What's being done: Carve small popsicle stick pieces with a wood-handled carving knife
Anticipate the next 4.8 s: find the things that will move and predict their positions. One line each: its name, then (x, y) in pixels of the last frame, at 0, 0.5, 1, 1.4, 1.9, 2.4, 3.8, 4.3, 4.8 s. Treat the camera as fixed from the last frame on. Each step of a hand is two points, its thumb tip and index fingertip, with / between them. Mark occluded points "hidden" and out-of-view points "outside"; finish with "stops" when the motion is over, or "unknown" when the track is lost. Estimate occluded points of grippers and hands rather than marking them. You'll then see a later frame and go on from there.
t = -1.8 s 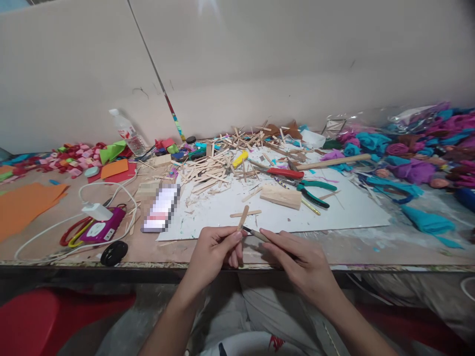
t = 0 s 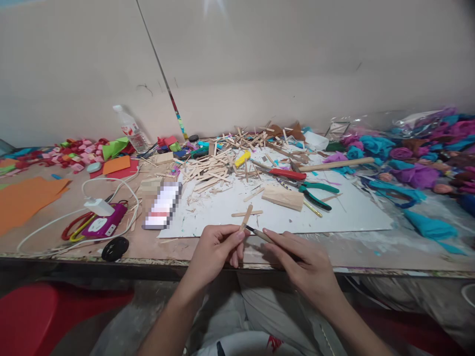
wood-handled carving knife: (264, 236) (266, 238) (283, 239) (299, 257) (285, 251) (277, 250) (276, 251) (276, 258) (277, 265)
wooden popsicle stick: (248, 220) (250, 220) (252, 220) (255, 254) (253, 246) stops
right hand: (266, 245)/(263, 236) (267, 244)/(264, 235) (277, 239)/(270, 234) (297, 255)/(290, 253) (282, 249)/(275, 252) (278, 248)/(270, 250) (282, 248)/(270, 251) unknown

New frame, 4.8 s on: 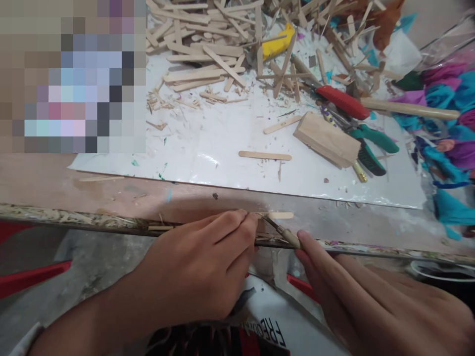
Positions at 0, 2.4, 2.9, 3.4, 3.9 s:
wood-handled carving knife: (294, 240) hidden (368, 215) (350, 247) (339, 241)
wooden popsicle stick: (267, 215) (260, 220) (264, 221) (261, 220) (259, 220)
left hand: (251, 244)/(258, 228) (240, 215)/(242, 238) (229, 215)/(242, 238) (229, 215)/(234, 246) (228, 218)/(248, 224)

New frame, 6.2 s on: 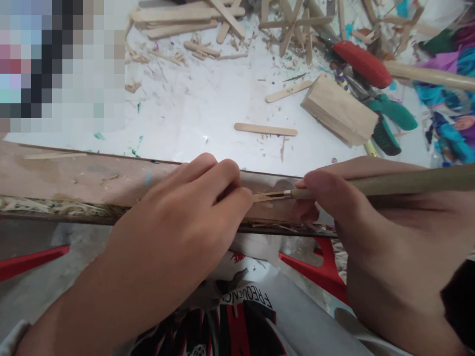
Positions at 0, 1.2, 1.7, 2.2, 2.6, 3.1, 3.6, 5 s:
wood-handled carving knife: (375, 185) hidden hidden (379, 182) (363, 177) (355, 180) (353, 186) (412, 173)
left hand: (232, 196)/(233, 227) (230, 198)/(237, 216) (224, 198)/(238, 210) (229, 194)/(236, 214) (229, 194)/(238, 213) (235, 195)/(241, 208) (236, 194)/(241, 207) (217, 193)/(232, 219)

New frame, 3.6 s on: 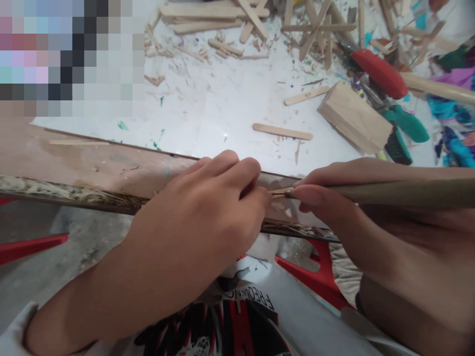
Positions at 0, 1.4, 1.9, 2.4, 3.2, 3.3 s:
wood-handled carving knife: (379, 193) (441, 184) (382, 198) (338, 296) (369, 234) (367, 233)
left hand: (252, 194)/(252, 207) (232, 191)/(243, 219) (241, 194)/(252, 205) (245, 200)/(246, 224) stops
right hand: (302, 185)/(297, 194) (306, 170)/(306, 192) (299, 188)/(295, 196) (284, 238)/(280, 213) (298, 210)/(292, 210) (299, 209)/(293, 209)

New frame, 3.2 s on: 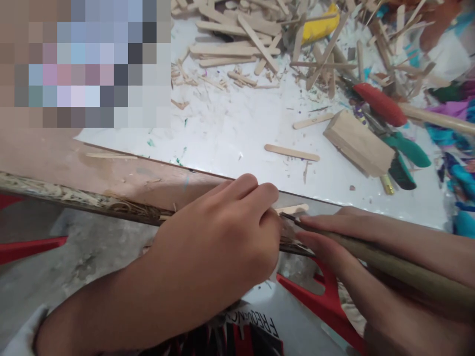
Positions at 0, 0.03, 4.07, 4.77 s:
wood-handled carving knife: (379, 259) (376, 258) (388, 285) (388, 271)
left hand: (258, 216)/(257, 239) (258, 216)/(257, 240) (245, 219)/(256, 240) (251, 216)/(260, 228)
right hand: (308, 231)/(301, 229) (309, 229)/(302, 228) (323, 245)/(318, 237) (310, 227)/(302, 231)

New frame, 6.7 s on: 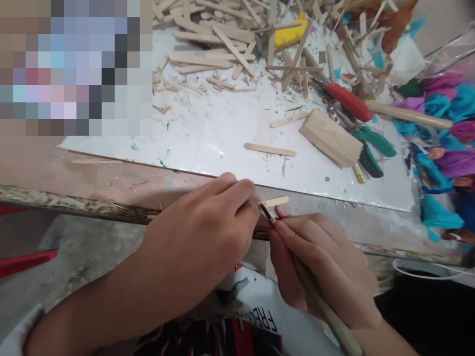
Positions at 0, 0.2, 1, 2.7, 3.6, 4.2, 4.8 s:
wood-handled carving knife: (315, 295) (337, 285) (315, 222) (287, 219) (284, 220) (286, 220) (289, 228)
wooden popsicle stick: (269, 204) (266, 203) (266, 212) (261, 211) (260, 210) (260, 211) (265, 212)
left hand: (234, 210)/(246, 223) (230, 210)/(249, 218) (226, 205)/(243, 227) (229, 204)/(237, 235) (236, 204)/(239, 231) (235, 208)/(238, 232) (237, 214)/(245, 224)
right hand: (273, 225)/(264, 236) (288, 224)/(283, 234) (323, 217)/(304, 209) (321, 238)/(290, 214) (292, 248)/(283, 217) (299, 234)/(276, 215) (309, 234)/(282, 215)

